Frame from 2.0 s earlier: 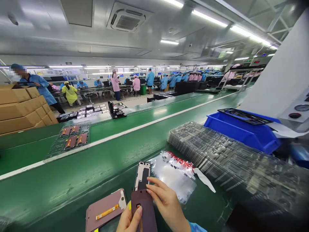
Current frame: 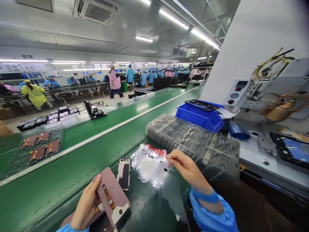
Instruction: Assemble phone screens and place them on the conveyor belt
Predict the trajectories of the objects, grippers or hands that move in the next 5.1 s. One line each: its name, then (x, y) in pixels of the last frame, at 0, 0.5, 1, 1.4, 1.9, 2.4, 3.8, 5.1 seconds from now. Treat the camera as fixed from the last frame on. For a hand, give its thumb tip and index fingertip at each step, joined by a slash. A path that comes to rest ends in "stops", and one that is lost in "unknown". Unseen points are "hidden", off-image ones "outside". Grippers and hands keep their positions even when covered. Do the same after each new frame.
maroon-backed phone screen: (113, 196) (115, 190) (150, 194) (153, 188) (153, 187) (139, 205) (127, 219) (123, 222)
blue-edged phone frame: (124, 174) (124, 174) (124, 174) (123, 175) (100, 188) outside (112, 222) (113, 222)
left hand: (105, 178)/(107, 178) (106, 179)/(107, 178) (129, 184)/(122, 175) (123, 189)/(115, 174) (86, 179)/(83, 168) (86, 205)/(102, 186) outside/(109, 195) outside/(113, 197)
right hand: (169, 159)/(168, 165) (159, 155)/(159, 153) (150, 172)/(134, 191) (152, 168)/(139, 177) (156, 169)/(140, 172) (145, 221)/(137, 180) outside/(120, 202) outside/(118, 206)

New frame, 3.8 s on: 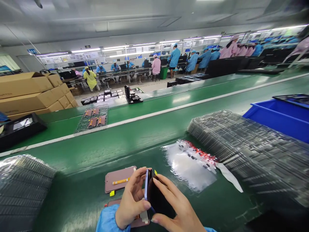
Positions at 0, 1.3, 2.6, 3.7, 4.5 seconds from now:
maroon-backed phone screen: (160, 197) (158, 198) (155, 192) (154, 177) (153, 166)
blue-edged phone frame: (147, 192) (149, 193) (153, 194) (154, 178) (153, 167)
left hand: (147, 208)/(145, 170) (147, 216)/(149, 172) (138, 170)/(142, 161) (145, 181)/(150, 179) (150, 193)/(146, 204)
right hand: (154, 219)/(155, 181) (153, 223)/(155, 183) (157, 195)/(158, 168) (165, 183)/(158, 190) (164, 188)/(157, 183)

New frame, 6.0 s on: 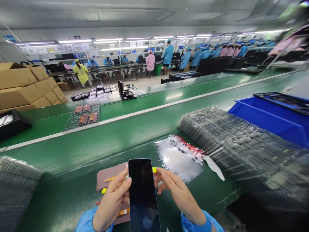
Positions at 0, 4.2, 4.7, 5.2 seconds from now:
maroon-backed phone screen: (143, 195) (32, 178) stops
blue-edged phone frame: (143, 196) (31, 180) stops
maroon-backed phone screen: hidden outside outside (111, 173)

